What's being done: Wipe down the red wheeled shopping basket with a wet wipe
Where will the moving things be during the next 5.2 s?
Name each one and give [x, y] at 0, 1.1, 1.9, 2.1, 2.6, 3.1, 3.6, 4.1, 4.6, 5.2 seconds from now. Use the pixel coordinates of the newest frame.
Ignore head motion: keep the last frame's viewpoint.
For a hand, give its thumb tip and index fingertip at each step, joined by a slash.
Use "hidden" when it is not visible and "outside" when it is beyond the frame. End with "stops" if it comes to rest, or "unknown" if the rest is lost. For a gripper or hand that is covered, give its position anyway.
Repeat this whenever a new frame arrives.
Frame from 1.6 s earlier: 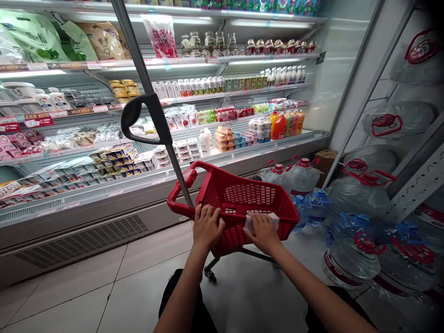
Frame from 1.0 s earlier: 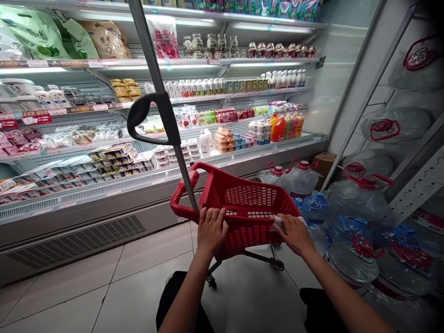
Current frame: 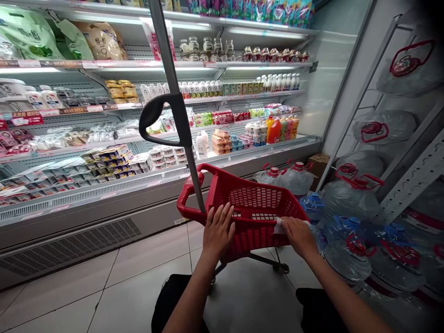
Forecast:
red wheeled shopping basket: [248, 209] [242, 211] [233, 211] [234, 208] [228, 214] [227, 213] [227, 213] [236, 210] [244, 208] [246, 209]
white wet wipe: [286, 226] [272, 241] [278, 230] [280, 240] [276, 250] [273, 242] [256, 263] [278, 242] [274, 226] [278, 221]
left hand: [234, 223]/[236, 207] [230, 217]/[228, 208] [223, 219]/[224, 215] [235, 223]/[234, 213] [243, 245]/[245, 226] [244, 244]/[247, 228] [242, 239]/[244, 225] [227, 224]/[230, 212] [241, 230]/[248, 211] [244, 261]/[225, 225]
right hand: [282, 223]/[279, 219] [273, 237]/[271, 234] [280, 234]/[274, 227] [267, 249]/[259, 243] [276, 242]/[267, 227] [278, 248]/[275, 228] [252, 271]/[247, 265] [275, 255]/[273, 237] [251, 232]/[249, 213] [290, 261]/[313, 229]

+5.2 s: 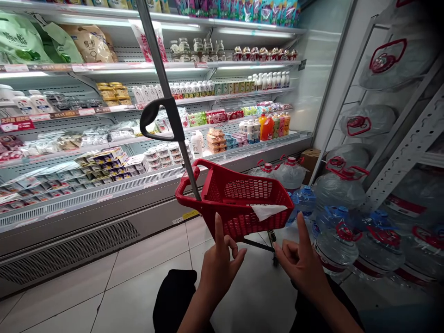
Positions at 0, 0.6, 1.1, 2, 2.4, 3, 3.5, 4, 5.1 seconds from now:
white wet wipe: [267, 211] [267, 211] [263, 210] [254, 211] [258, 212] [261, 215] [263, 215] [263, 215] [258, 213]
left hand: [238, 248]/[219, 216] [242, 250]/[226, 218] [242, 218]/[242, 203] [242, 219]/[248, 206] [248, 214]/[250, 209] [246, 210]/[247, 207] [223, 210]/[239, 240] [231, 213]/[236, 236] [232, 216]/[230, 200]
right hand: [277, 244]/[297, 215] [273, 245]/[283, 216] [258, 206]/[262, 195] [258, 221]/[252, 210] [266, 208]/[264, 208] [275, 209]/[272, 206] [295, 216]/[283, 254] [285, 207]/[265, 236] [264, 207]/[262, 207]

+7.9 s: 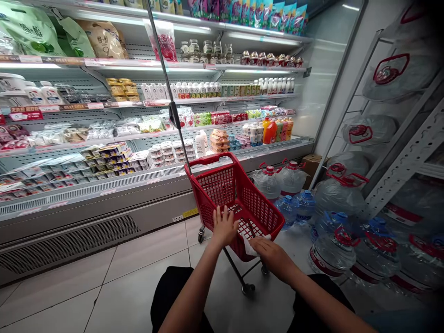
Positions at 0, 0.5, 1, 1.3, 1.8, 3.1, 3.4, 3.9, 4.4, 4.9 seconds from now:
red wheeled shopping basket: [234, 203] [236, 206] [238, 212] [238, 211] [243, 213] [240, 212] [239, 211] [239, 214] [241, 219] [239, 221]
white wet wipe: [253, 244] [265, 240] [258, 257] [237, 257] [273, 210] [278, 211] [298, 191] [289, 196] [279, 199] [253, 178]
left hand: [235, 221]/[232, 211] [239, 223]/[233, 207] [228, 235]/[227, 217] [235, 237]/[232, 217] [218, 228]/[216, 217] [224, 233]/[228, 224] [222, 231]/[226, 224] [226, 236]/[227, 228] [281, 220]/[268, 201] [280, 225]/[274, 210]
right hand: [263, 252]/[246, 245] [274, 245]/[258, 237] [266, 251]/[250, 252] [242, 255]/[228, 252] [286, 214]/[270, 204] [286, 218]/[271, 207] [307, 200]/[298, 187] [296, 201]/[289, 191] [282, 202]/[277, 194] [259, 187]/[252, 176]

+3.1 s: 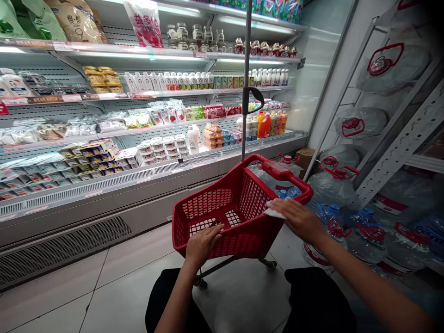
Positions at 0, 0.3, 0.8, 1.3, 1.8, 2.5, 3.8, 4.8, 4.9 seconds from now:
red wheeled shopping basket: [236, 213] [235, 211] [236, 214] [238, 219] [235, 221] [230, 221] [224, 217] [228, 206] [229, 205]
white wet wipe: [275, 209] [295, 188] [285, 193] [275, 196] [248, 174] [279, 198] [287, 184] [263, 190] [262, 193]
left hand: [220, 234]/[223, 225] [218, 233]/[222, 224] [221, 237]/[223, 228] [278, 219]/[264, 199] [277, 223]/[270, 208] [267, 217]/[260, 200] [258, 211]/[255, 190] [233, 257]/[231, 229] [228, 252]/[227, 228]
right hand: [283, 216]/[268, 206] [304, 197]/[295, 184] [293, 198]/[286, 188] [279, 199]/[273, 191] [254, 184]/[247, 173] [280, 211]/[269, 205] [276, 195]/[268, 186] [255, 199]/[247, 192] [251, 202]/[243, 196]

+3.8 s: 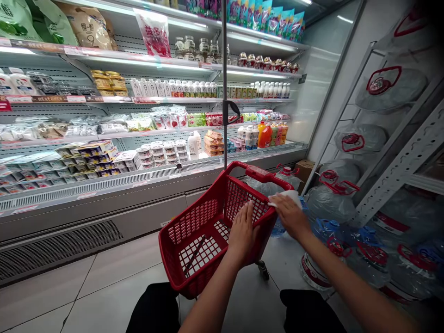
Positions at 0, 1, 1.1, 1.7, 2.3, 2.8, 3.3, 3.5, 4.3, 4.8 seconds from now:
red wheeled shopping basket: [219, 229] [224, 218] [225, 217] [229, 214] [233, 212] [229, 217] [232, 213] [232, 216] [241, 219] [247, 219]
white wet wipe: [286, 199] [261, 203] [260, 205] [254, 219] [256, 246] [262, 255] [249, 266] [265, 254] [278, 235] [243, 227]
left hand: [255, 225]/[252, 203] [226, 275]/[226, 244] [221, 269]/[221, 242] [224, 269]/[226, 237] [239, 257]/[226, 235] [233, 280]/[234, 247] [250, 273]/[250, 233] [244, 262]/[243, 233] [226, 227]/[226, 215] [218, 224]/[217, 210]
right hand: [275, 209]/[266, 199] [252, 212]/[245, 204] [248, 215]/[240, 207] [245, 227]/[238, 227] [246, 260]/[238, 246] [266, 268]/[254, 255] [247, 274]/[241, 270] [270, 256]/[267, 261] [280, 241]/[277, 242] [245, 233]/[240, 225]

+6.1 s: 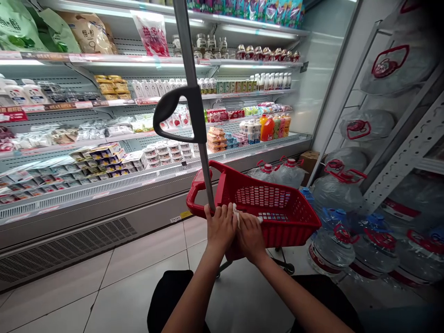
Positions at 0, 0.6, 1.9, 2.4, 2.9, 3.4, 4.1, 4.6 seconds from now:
red wheeled shopping basket: [255, 209] [246, 209] [237, 211] [238, 208] [238, 210] [243, 215] stops
white wet wipe: [244, 216] [296, 224] [280, 240] [258, 254] [248, 243] [272, 208] [294, 198] [273, 208]
left hand: [234, 215]/[234, 203] [227, 210]/[228, 201] [229, 224]/[228, 214] [247, 248]/[243, 229] [229, 238]/[227, 222] [226, 240]/[225, 225] [226, 237]/[229, 230] [224, 237]/[226, 231]
right hand: [240, 228]/[236, 212] [297, 233]/[292, 218] [288, 249]/[272, 239] [264, 263]/[248, 251] [255, 255]/[236, 244] [278, 219]/[264, 208] [298, 211]/[288, 195] [280, 219]/[266, 206]

